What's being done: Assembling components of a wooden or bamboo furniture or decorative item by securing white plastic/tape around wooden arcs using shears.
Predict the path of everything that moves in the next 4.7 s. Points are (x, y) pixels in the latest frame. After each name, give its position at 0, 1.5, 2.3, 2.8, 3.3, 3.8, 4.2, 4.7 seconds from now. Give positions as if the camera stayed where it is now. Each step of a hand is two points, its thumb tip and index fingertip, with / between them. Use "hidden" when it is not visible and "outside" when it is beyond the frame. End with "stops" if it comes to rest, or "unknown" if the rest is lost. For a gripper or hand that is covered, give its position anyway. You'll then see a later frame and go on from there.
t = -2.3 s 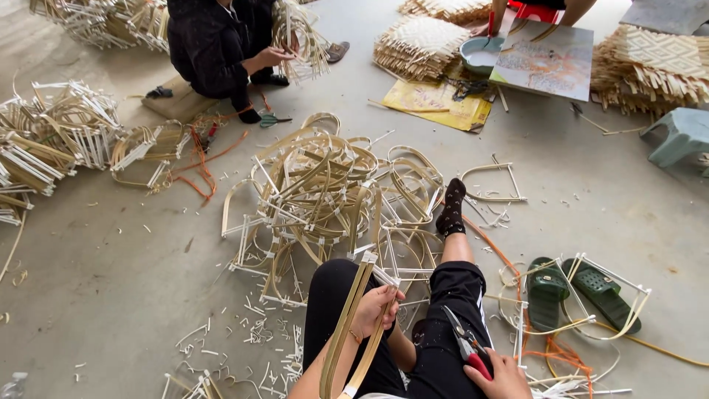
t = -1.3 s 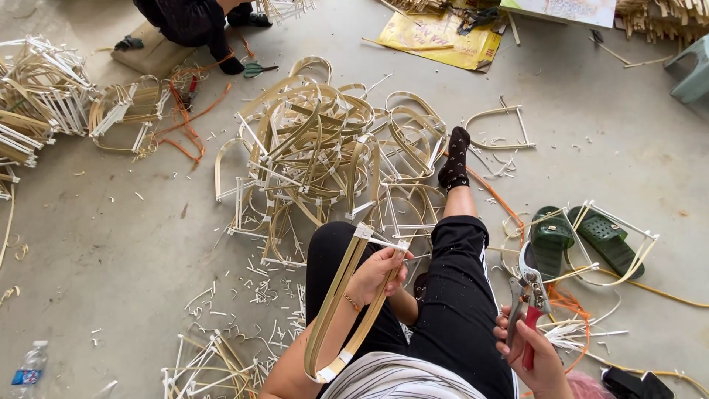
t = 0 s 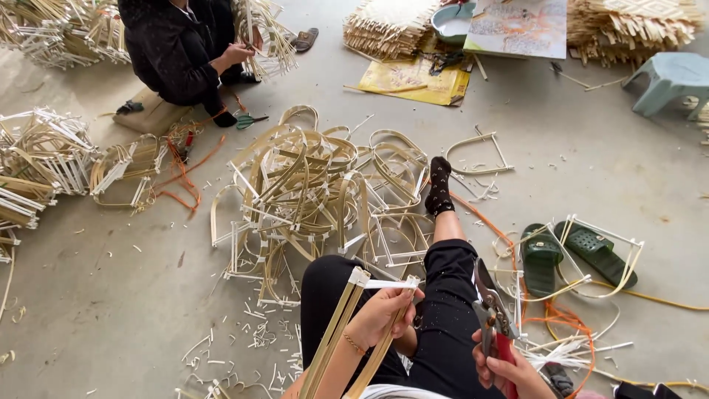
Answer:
red-handled pruning shears: (495, 318) (473, 332) (444, 328) (490, 298) (445, 322) stops
bamboo arc with white crossbar: (357, 332) (376, 356) (364, 393) (354, 391) (358, 396) stops
left hand: (407, 289)/(420, 299) (404, 290)/(418, 272) (404, 304)/(420, 295) (397, 309)/(414, 301) (399, 313)/(414, 304) (400, 316)/(413, 310) stops
right hand: (491, 360)/(476, 339) (475, 369)/(462, 349) (464, 376)/(459, 353) (466, 367)/(465, 349) (458, 390)/(450, 327) (456, 387)/(453, 326) (459, 388)/(451, 327) (454, 376)/(451, 317)

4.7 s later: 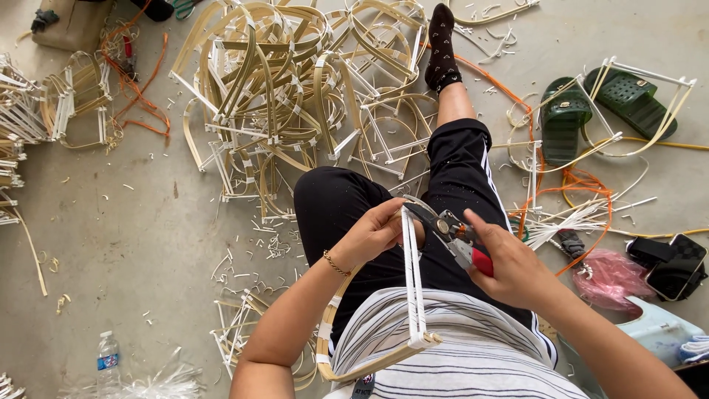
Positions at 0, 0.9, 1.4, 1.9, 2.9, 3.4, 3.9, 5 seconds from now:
red-handled pruning shears: (454, 237) (474, 179) (515, 174) (536, 222) (514, 242) (514, 242) hidden hidden
bamboo arc with white crossbar: (374, 305) (389, 227) (396, 211) hidden hidden hidden hidden hidden
bamboo arc with white crossbar: (514, 168) (514, 168) (514, 168) (514, 168) (550, 142) (505, 189) (410, 172) (445, 199)
left hand: (406, 219)/(419, 208) (346, 182)/(336, 150) (337, 189)/(337, 168) (341, 173)/(324, 156) (350, 177)/(341, 168) (411, 183)/(413, 161) (373, 175)/(379, 160) (388, 207)/(379, 179)
right hand: (471, 269)/(465, 212) (442, 222)/(451, 197) (489, 217)/(494, 191) (531, 252)/(556, 237) (552, 173)/(553, 182) (549, 203)/(572, 174) (469, 230)/(481, 195) (506, 204)/(497, 183)

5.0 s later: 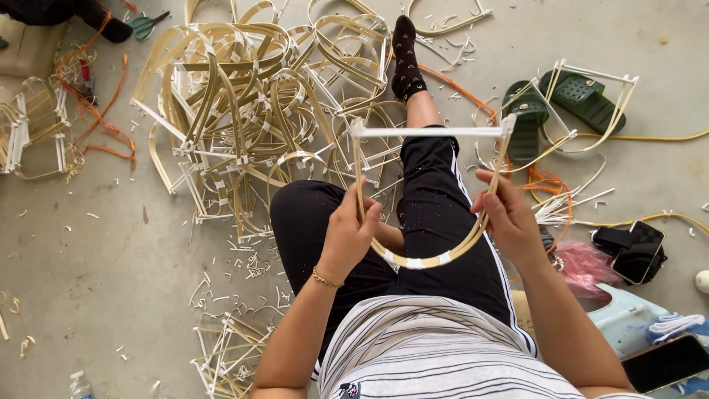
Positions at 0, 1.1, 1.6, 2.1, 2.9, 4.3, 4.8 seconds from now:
bamboo arc with white crossbar: (430, 194) (389, 194) (392, 201) (393, 198) (391, 190) (426, 180) (428, 179)
left hand: (374, 206)/(364, 178) (380, 240)/(368, 248) (381, 257)/(363, 264) (383, 260)/(365, 266) (391, 260)/(378, 264) (365, 226)/(371, 216) (369, 224)/(373, 217)
right hand: (488, 196)/(478, 176) (431, 214)/(427, 196) (410, 234)/(419, 223) (416, 242)/(420, 231) (450, 202)/(434, 204) (471, 179)/(471, 156) (476, 174)/(474, 149)

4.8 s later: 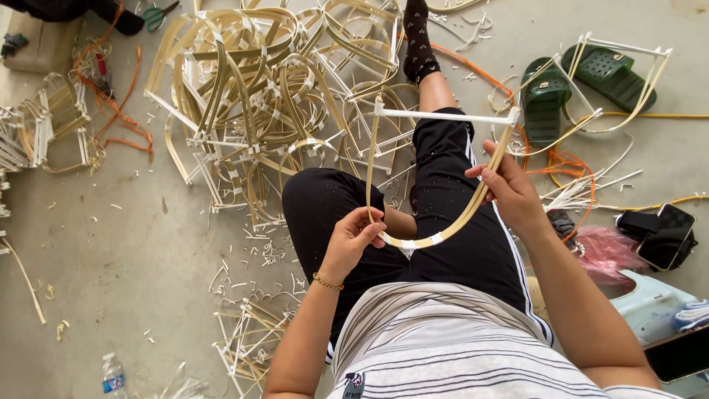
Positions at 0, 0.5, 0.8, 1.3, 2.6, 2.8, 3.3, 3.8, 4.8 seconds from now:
red-handled pruning shears: hidden hidden hidden hidden (491, 231) (491, 231) (550, 192) (476, 198) (476, 220)
bamboo arc with white crossbar: (438, 177) (434, 182) (425, 189) (419, 194) (324, 244) (330, 245) (335, 262) (330, 267) (360, 312)
left hand: (378, 224)/(381, 216) (375, 222)/(380, 214) (374, 222)/(380, 212) (367, 209)/(366, 189) (378, 191)/(386, 195) (381, 196)/(390, 199) (378, 198)/(389, 194) (370, 208)/(382, 201) (397, 225)/(411, 212)
right hand: (488, 172)/(486, 145) (486, 188)/(485, 155) (479, 205)/(480, 166) (470, 214)/(472, 174) (507, 252)/(520, 231) (507, 247)/(513, 229) (545, 209)/(526, 204) (480, 245)/(454, 210) (475, 264)/(472, 241)

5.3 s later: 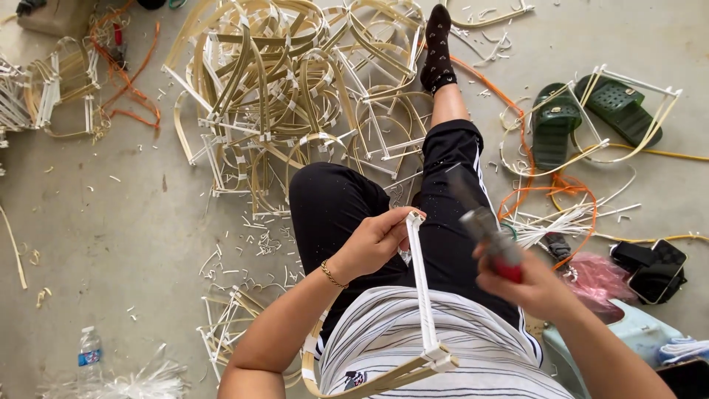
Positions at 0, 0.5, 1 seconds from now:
red-handled pruning shears: (487, 231) (534, 209) (503, 255)
bamboo arc with white crossbar: (382, 321) (298, 179) hidden
left hand: (407, 226)/(423, 217) (272, 150)/(285, 152) (313, 182)/(299, 171)
right hand: (472, 289)/(467, 260) (517, 233)/(524, 227) (497, 276)/(528, 262)

